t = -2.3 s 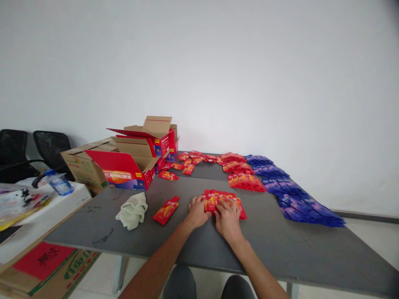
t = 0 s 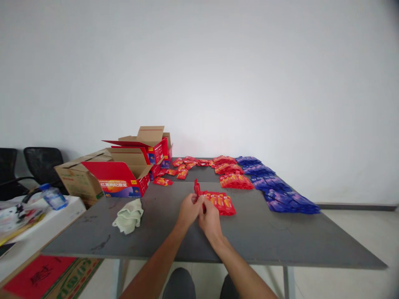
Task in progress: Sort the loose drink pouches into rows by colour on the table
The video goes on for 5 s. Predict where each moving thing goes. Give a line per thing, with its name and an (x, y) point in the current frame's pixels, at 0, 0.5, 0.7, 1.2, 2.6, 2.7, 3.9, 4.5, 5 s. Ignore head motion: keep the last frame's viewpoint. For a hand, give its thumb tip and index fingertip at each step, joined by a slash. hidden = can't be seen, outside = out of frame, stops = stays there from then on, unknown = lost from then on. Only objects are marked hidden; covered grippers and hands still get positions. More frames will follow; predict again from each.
red drink pouch: (198, 193) (219, 195) (224, 199) (223, 201) hidden hidden hidden hidden hidden
left hand: (200, 196)/(199, 197) (216, 197)/(216, 192) (223, 206)/(219, 195) (224, 212)/(219, 199) (171, 174)/(170, 170) (171, 173)/(169, 169) (172, 192)/(174, 186) (167, 200)/(169, 200) (155, 197)/(159, 199)
right hand: (202, 205)/(198, 200) (222, 207)/(221, 197) (227, 208)/(226, 200) (228, 210)/(226, 202) (175, 174)/(175, 170) (174, 172)/(175, 168) (177, 193)/(176, 185) (175, 207)/(173, 198) (176, 200)/(173, 199)

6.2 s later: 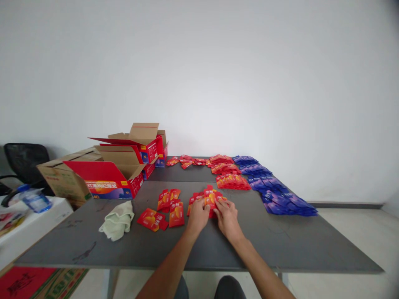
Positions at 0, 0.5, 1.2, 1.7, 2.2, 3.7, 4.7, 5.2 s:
red drink pouch: (176, 213) (176, 213) (176, 213) (172, 209) (175, 203) (202, 211) (211, 204) (211, 204)
left hand: (207, 206)/(210, 204) (208, 208)/(207, 202) (204, 209)/(202, 200) (179, 216)/(177, 205) (183, 207)/(176, 193) (204, 213)/(202, 212) (205, 199)/(204, 194) (209, 204)/(208, 197)
right hand: (216, 209)/(214, 202) (218, 212)/(215, 206) (215, 211)/(213, 203) (194, 215)/(188, 209) (186, 206)/(183, 205) (212, 193)/(210, 194) (215, 209)/(215, 201) (214, 211)/(215, 200)

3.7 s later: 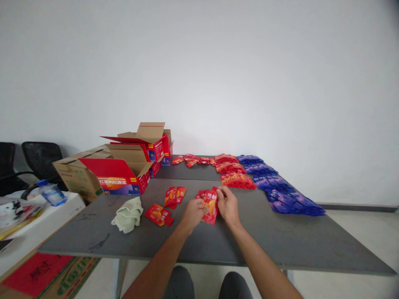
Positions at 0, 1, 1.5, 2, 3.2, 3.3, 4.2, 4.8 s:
red drink pouch: (170, 196) (170, 196) (170, 196) (170, 196) (178, 189) (182, 191) (201, 193) (212, 196)
left hand: (211, 210)/(209, 209) (211, 197)/(210, 192) (215, 201)/(215, 195) (209, 198)/(208, 192) (172, 197)/(175, 194) (175, 199)/(179, 193) (203, 193)/(200, 193) (211, 197)/(209, 195)
right hand: (219, 190)/(217, 191) (221, 207)/(221, 199) (220, 208)/(221, 198) (220, 203)/(221, 195) (188, 204)/(184, 201) (191, 200)/(191, 194) (204, 211)/(204, 196) (219, 208)/(218, 199)

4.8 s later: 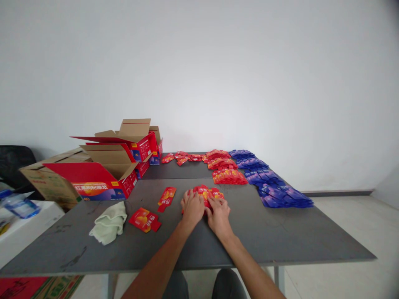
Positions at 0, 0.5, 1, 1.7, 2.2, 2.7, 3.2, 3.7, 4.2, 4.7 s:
row of overlapping red pouches: (206, 196) (204, 197) (203, 198) (229, 194) (237, 194) (238, 194) stops
red drink pouch: (166, 199) (166, 199) (166, 199) (166, 199) (166, 199) (166, 199) (166, 199) (167, 193) (185, 191) (190, 191)
left hand: (200, 197)/(199, 194) (203, 201)/(199, 194) (206, 205)/(200, 195) unknown
right hand: (208, 208)/(207, 198) (207, 209)/(209, 195) (209, 214)/(209, 198) (238, 210)/(235, 193) (246, 207)/(243, 191) (245, 206)/(243, 189) (215, 199)/(213, 186) (197, 193)/(197, 185) (197, 191)/(194, 190) (195, 197)/(196, 188)

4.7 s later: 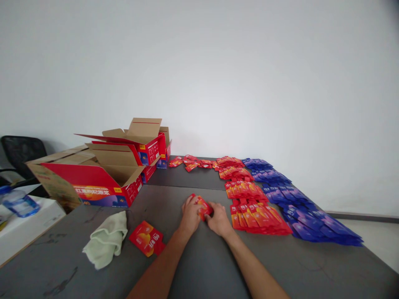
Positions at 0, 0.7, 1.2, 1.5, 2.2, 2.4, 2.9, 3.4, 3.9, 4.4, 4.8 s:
red drink pouch: (201, 207) (203, 199) (210, 197) (213, 192) stops
pair of red drink pouches: (147, 238) (147, 238) (147, 238) (147, 238) (147, 238) (147, 238) (158, 224) (187, 204) (196, 207) (201, 202) (201, 194)
left hand: (199, 212)/(204, 209) (201, 204)/(201, 201) (210, 204)/(205, 196) unknown
right hand: (207, 215)/(208, 203) (206, 208)/(207, 211) (214, 206)/(214, 199) (215, 213)/(214, 200) (214, 212)/(214, 200) (213, 213)/(212, 201) (208, 217)/(204, 206) (209, 215)/(205, 208) (207, 214)/(203, 207) (208, 207)/(209, 201) (209, 205)/(209, 198)

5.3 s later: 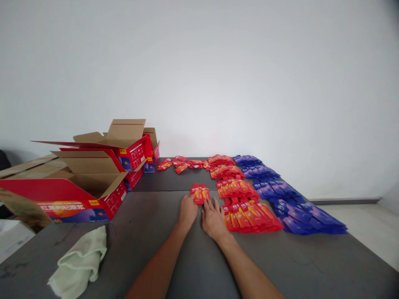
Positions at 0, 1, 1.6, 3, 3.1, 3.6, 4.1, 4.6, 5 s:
loose heap of red pouches: (191, 165) (191, 165) (191, 165) (191, 165) (191, 165) (191, 165) (187, 165) (185, 170) (184, 175)
left hand: (192, 203)/(197, 199) (204, 203)/(206, 198) (203, 202)/(204, 196) (192, 171)/(192, 166) (190, 167)/(190, 162) (184, 160)/(181, 157) (183, 156)/(175, 154) (179, 162)/(175, 160) (178, 165)/(176, 164)
right hand: (204, 212)/(204, 201) (205, 212)/(207, 200) (205, 211)/(207, 201) (202, 174)/(201, 169) (201, 170)/(201, 166) (193, 162)/(196, 159) (192, 159)/(197, 155) (187, 160)/(190, 158) (183, 166)/(184, 161)

